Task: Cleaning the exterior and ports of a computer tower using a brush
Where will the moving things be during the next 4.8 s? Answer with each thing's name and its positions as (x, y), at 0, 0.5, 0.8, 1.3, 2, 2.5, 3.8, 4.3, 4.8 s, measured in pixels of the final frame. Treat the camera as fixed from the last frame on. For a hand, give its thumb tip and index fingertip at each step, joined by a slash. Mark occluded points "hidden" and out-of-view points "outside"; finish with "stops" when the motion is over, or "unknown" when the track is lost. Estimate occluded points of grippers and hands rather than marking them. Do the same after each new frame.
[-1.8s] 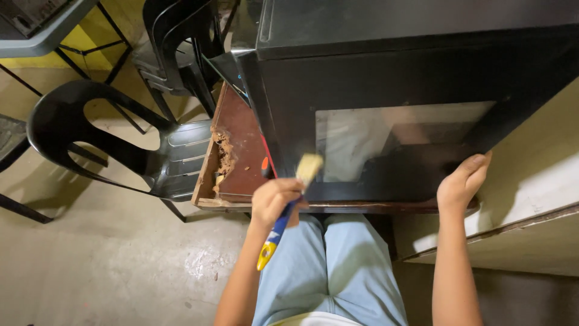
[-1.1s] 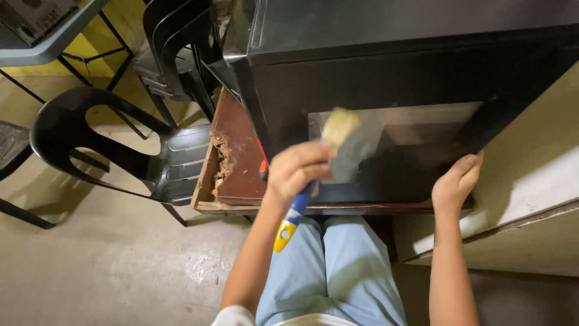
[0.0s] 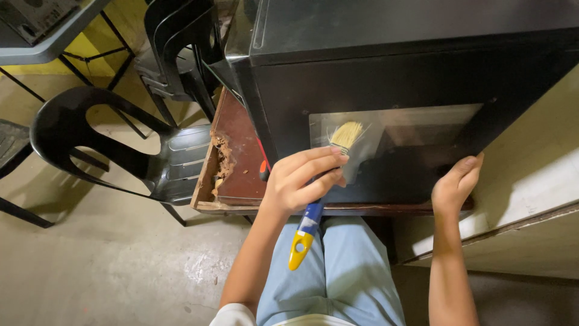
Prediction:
paintbrush with blue and yellow handle: (322, 193) (300, 182) (310, 205) (310, 205) (175, 136) (188, 136) (262, 107) (265, 184) (266, 152)
black computer tower: (394, 99) (394, 100) (393, 98) (394, 99) (396, 94) (395, 92) (391, 84) (373, 90) (384, 87)
left hand: (345, 170)/(336, 173) (320, 170)/(310, 175) (327, 194)/(320, 193) (327, 195)/(322, 193) (186, 131)/(175, 128) (199, 129)/(187, 126) (266, 104)/(277, 111) (284, 173)/(266, 160) (278, 139)/(267, 125)
right hand: (471, 159)/(479, 152) (472, 160)/(475, 143) (472, 158)/(478, 144) (471, 159)/(471, 143) (480, 160)/(482, 143) (477, 161)/(480, 137) (482, 150)/(475, 161) unknown

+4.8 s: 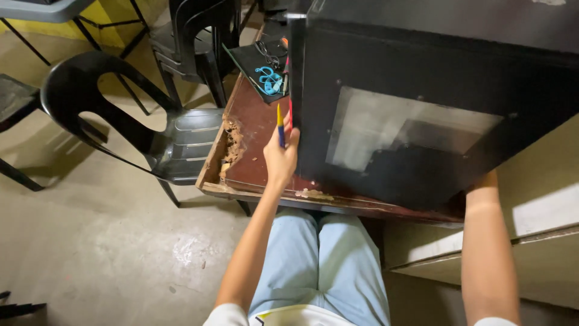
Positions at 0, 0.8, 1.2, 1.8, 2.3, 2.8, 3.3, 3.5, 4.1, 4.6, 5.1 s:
paintbrush with blue and yellow handle: (282, 143) (304, 93) (311, 96) (319, 138) (318, 121) (275, 189) (363, 256) (364, 242) (350, 233) (346, 241) (342, 235)
black computer tower: (416, 95) (430, 97) (426, 107) (422, 104) (409, 108) stops
left hand: (296, 133)/(288, 117) (309, 88)/(309, 75) (318, 88)/(315, 79) (332, 129)/(327, 108) (329, 111)/(334, 105) (267, 172)/(287, 167) (340, 260)/(334, 210) (325, 200)/(310, 164) (319, 197)/(316, 169) (318, 199)/(316, 175) (317, 207)/(318, 177)
right hand: outside (501, 162)/(484, 140) (463, 180)/(454, 184) (430, 185)/(435, 167) (399, 182)/(410, 172) (376, 230)/(384, 215) (341, 228)/(343, 216) (345, 207)/(345, 202) (337, 200)/(328, 200) (338, 204)/(330, 204) (327, 204)/(323, 202)

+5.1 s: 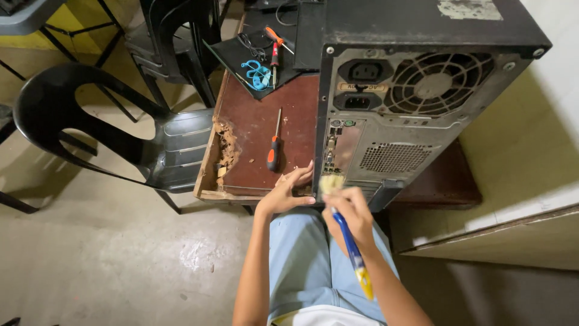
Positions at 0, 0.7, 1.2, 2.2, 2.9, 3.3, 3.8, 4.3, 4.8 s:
paintbrush with blue and yellow handle: (346, 234) (349, 238) (346, 230) (348, 237) (355, 234) (353, 228) (352, 213) (351, 225) (354, 216)
right hand: (327, 202)/(322, 201) (332, 198)/(326, 201) (328, 201)/(321, 200) (329, 195)/(322, 194) (329, 182)/(335, 188) (332, 176)/(335, 184) (333, 159)/(335, 166) (327, 172)/(332, 184) (331, 162)/(334, 169)

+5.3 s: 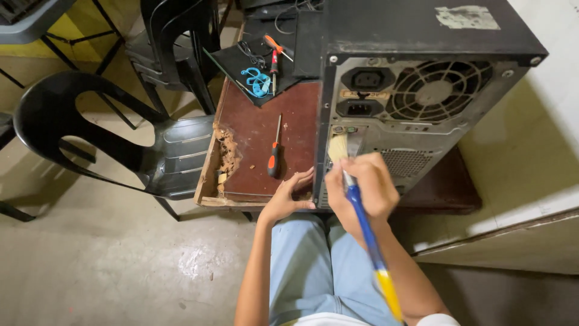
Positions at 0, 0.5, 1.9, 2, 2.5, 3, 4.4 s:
paintbrush with blue and yellow handle: (363, 220) (376, 208) (377, 206) (384, 212) (382, 216) (385, 218) (374, 219)
right hand: (339, 158)/(341, 167) (355, 149)/(359, 165) (343, 153)/(351, 164) (353, 153)/(357, 162) (349, 161)/(354, 168) (346, 166)/(351, 179) (341, 183)/(344, 188)

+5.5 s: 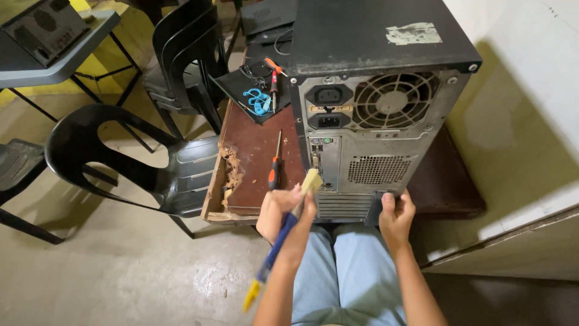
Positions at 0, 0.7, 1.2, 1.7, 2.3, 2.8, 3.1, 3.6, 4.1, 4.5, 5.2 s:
paintbrush with blue and yellow handle: (284, 235) (321, 237) (312, 243) (320, 241) (312, 239) (304, 238) (310, 236) (328, 247) (312, 246) (312, 244) (314, 252)
left hand: (307, 190)/(301, 198) (322, 193)/(325, 203) (321, 196)/(319, 205) (321, 194)/(321, 205) (326, 195)/(324, 203) (316, 197)/(316, 206) (321, 200)/(320, 209) (329, 210)/(340, 211) (327, 212)/(335, 209) (325, 214)/(331, 211) (328, 216)/(337, 211)

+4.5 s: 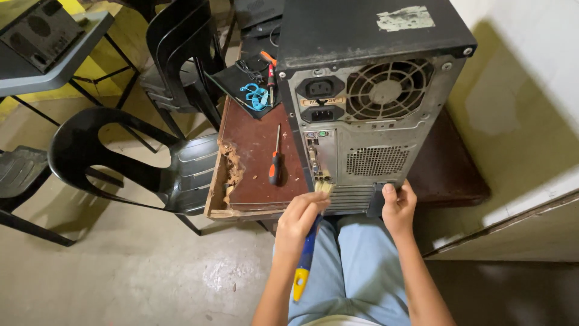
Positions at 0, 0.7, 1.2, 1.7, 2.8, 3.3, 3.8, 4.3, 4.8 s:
paintbrush with blue and yellow handle: (310, 239) (313, 246) (320, 241) (330, 239) (312, 246) (308, 246) (310, 242) (314, 235) (321, 239)
left hand: (323, 208)/(329, 205) (326, 210)/(335, 204) (333, 210)/(338, 205) (337, 207)/(340, 207) (321, 211)/(326, 207) (312, 206)/(319, 207) (319, 211)/(325, 204) (324, 206)/(331, 194) (328, 205)/(334, 198)

